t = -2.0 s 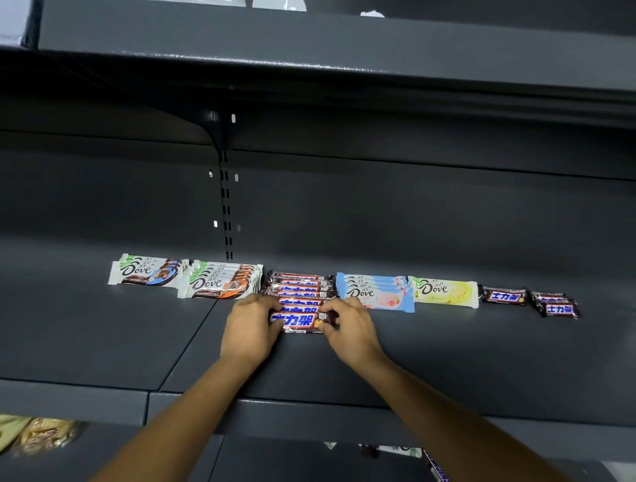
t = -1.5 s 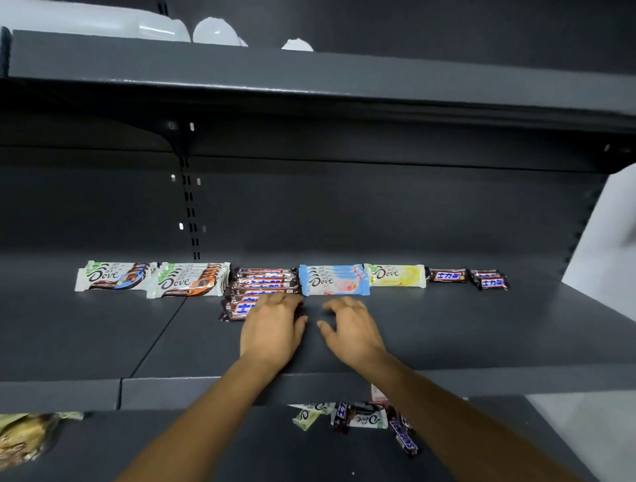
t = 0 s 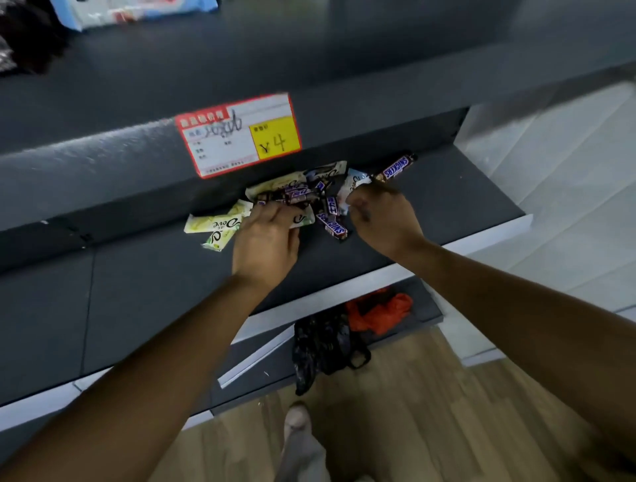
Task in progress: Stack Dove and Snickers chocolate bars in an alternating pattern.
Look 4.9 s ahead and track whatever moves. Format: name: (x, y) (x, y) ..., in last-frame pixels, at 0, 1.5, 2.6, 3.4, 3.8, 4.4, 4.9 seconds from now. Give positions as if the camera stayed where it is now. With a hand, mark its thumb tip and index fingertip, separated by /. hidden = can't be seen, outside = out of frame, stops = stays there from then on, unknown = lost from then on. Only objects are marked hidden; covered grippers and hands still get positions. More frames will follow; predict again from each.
white and brown Dove bar: (296, 217) (293, 245) (294, 245) (302, 207) outside outside outside
medium Snickers bar: (333, 226) (332, 239) (351, 243) (404, 224) (375, 11) outside outside
left hand: (290, 233)/(296, 214) (293, 248)/(289, 224) (301, 255)/(279, 236) (327, 226)/(282, 169) outside outside outside
right hand: (358, 203)/(352, 201) (340, 246)/(342, 229) (367, 255)/(347, 233) (398, 187)/(365, 213) (358, 81)/(317, 7) outside outside

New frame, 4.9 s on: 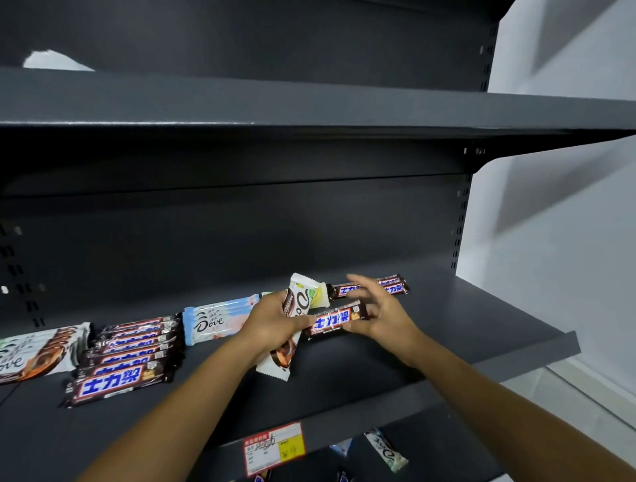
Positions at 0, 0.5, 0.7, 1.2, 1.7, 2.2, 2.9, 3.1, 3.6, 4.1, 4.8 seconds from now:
white and brown Dove bar: (292, 326) (319, 315) (323, 309) (309, 299) (316, 296) (317, 299) (280, 303) (258, 313) (179, 330) (93, 353) (5, 381)
medium Snickers bar: (337, 319) (356, 311) (359, 305) (354, 294) stops
left hand: (314, 316)/(308, 308) (341, 306)/(330, 301) (341, 298)/(334, 296) (309, 276)/(308, 289) (311, 279)/(312, 284) (308, 290)/(305, 287) (264, 307)/(250, 288) (248, 324)/(246, 295) (180, 340)/(183, 305) (90, 369)/(95, 333) (8, 388)/(13, 352)
right hand: (343, 327)/(344, 279) (355, 317)/(349, 297) (361, 313)/(356, 296) (359, 301)/(355, 287) (356, 297)/(350, 283) (354, 295)/(345, 277) (297, 313)/(288, 289) (273, 323)/(265, 298) (194, 340)/(186, 311) (126, 361)/(121, 327) (75, 368)/(69, 352)

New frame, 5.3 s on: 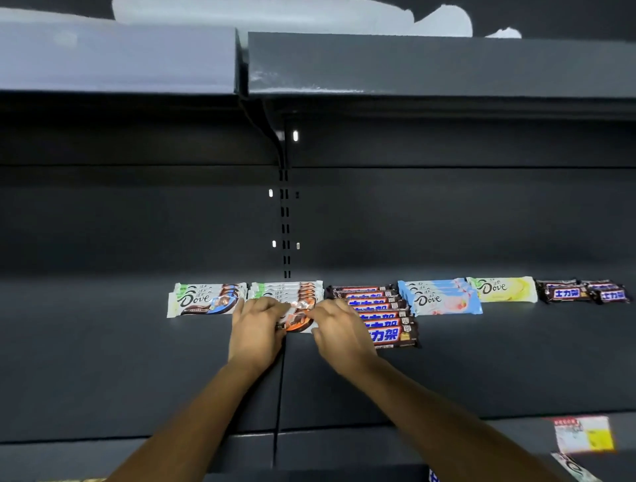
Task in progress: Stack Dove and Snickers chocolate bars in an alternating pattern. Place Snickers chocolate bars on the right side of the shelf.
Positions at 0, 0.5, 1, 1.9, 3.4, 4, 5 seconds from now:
large Snickers bar: (384, 335) (384, 335) (384, 335) (377, 335) (366, 324) stops
left hand: (283, 325)/(289, 297) (278, 320)/(285, 295) (284, 318)/(288, 290) (366, 333)/(362, 314) (497, 466)/(500, 440) outside/(505, 465) (419, 472)/(450, 447)
right hand: (315, 322)/(305, 303) (308, 317)/(299, 291) (305, 311)/(300, 288) (392, 338)/(381, 311) (552, 455)/(534, 438) outside outside/(520, 471)

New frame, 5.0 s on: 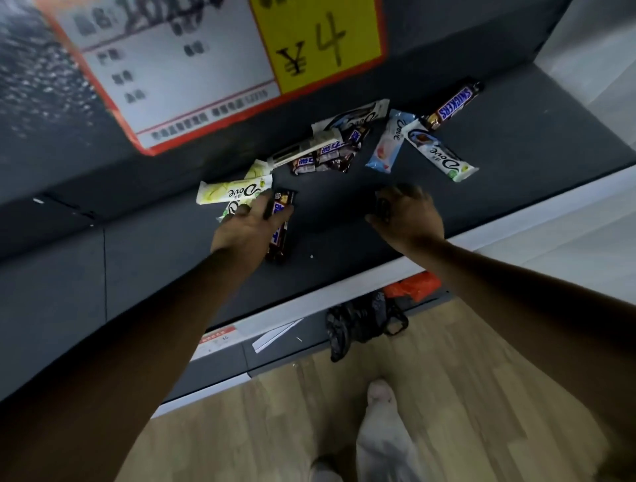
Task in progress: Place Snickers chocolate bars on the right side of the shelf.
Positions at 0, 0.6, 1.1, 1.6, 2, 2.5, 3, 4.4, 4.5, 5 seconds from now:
large Snickers bar: (279, 225) (293, 242) (288, 253) (243, 285) (66, 289) hidden hidden outside outside outside
mini Snickers bar: (382, 209) (358, 222) (339, 223) (319, 261) hidden hidden hidden outside outside hidden
left hand: (246, 237)/(289, 196) (293, 250)/(283, 217) (297, 263)/(269, 237) (251, 319)/(212, 272) outside unknown
right hand: (369, 214)/(380, 191) (362, 223)/(359, 206) (338, 231)/(333, 210) (303, 289)/(295, 227) unknown

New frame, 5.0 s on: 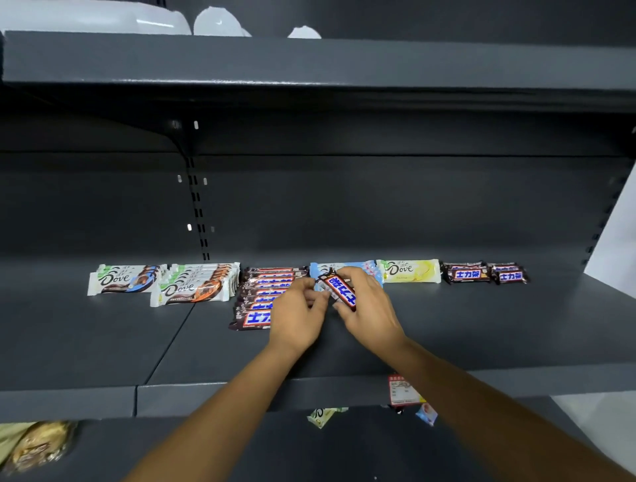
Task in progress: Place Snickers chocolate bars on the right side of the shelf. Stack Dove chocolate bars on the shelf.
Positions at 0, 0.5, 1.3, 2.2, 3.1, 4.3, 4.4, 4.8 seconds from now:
mini Snickers bar: (339, 290) (372, 287) (441, 306) (522, 283) stops
left hand: (325, 289)/(316, 280) (358, 279)/(365, 273) (428, 289)/(436, 289) (480, 285)/(498, 282) (482, 289)/(493, 287) (497, 437)/(501, 429) (482, 440)/(481, 430) (454, 436)/(439, 413)
right hand: (337, 301)/(337, 272) (387, 290)/(372, 279) (446, 318)/(443, 295) (528, 284)/(524, 267) (532, 284)/(525, 265) (557, 453)/(549, 441) (540, 464)/(534, 453) (487, 450)/(497, 434)

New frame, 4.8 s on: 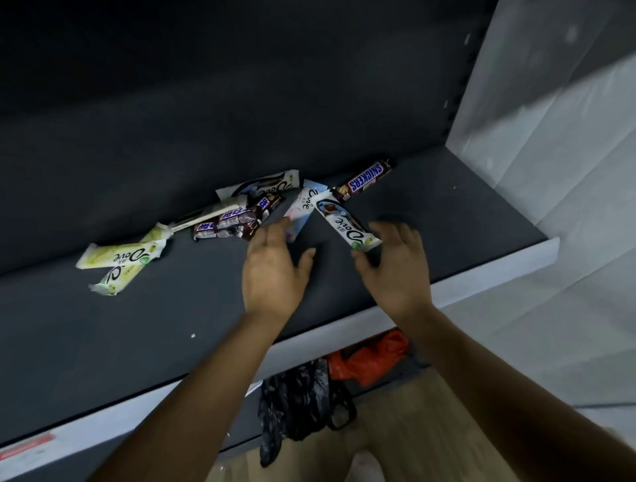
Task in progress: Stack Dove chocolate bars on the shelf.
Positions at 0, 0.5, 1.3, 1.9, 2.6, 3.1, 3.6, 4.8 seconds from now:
light blue and pink Dove bar: (301, 209) (307, 201) (314, 237) (302, 263) outside hidden hidden outside
white Dove bar with blue swirl: (345, 222) (337, 215) (349, 219) (351, 249) hidden hidden hidden hidden
left hand: (307, 247)/(286, 222) (312, 219)/(291, 204) (302, 226)/(315, 207) (287, 278)/(279, 244) outside unknown
right hand: (357, 251)/(374, 226) (332, 226)/(356, 215) (353, 230)/(369, 218) (359, 264)/(368, 240) (300, 380)/(310, 235) unknown

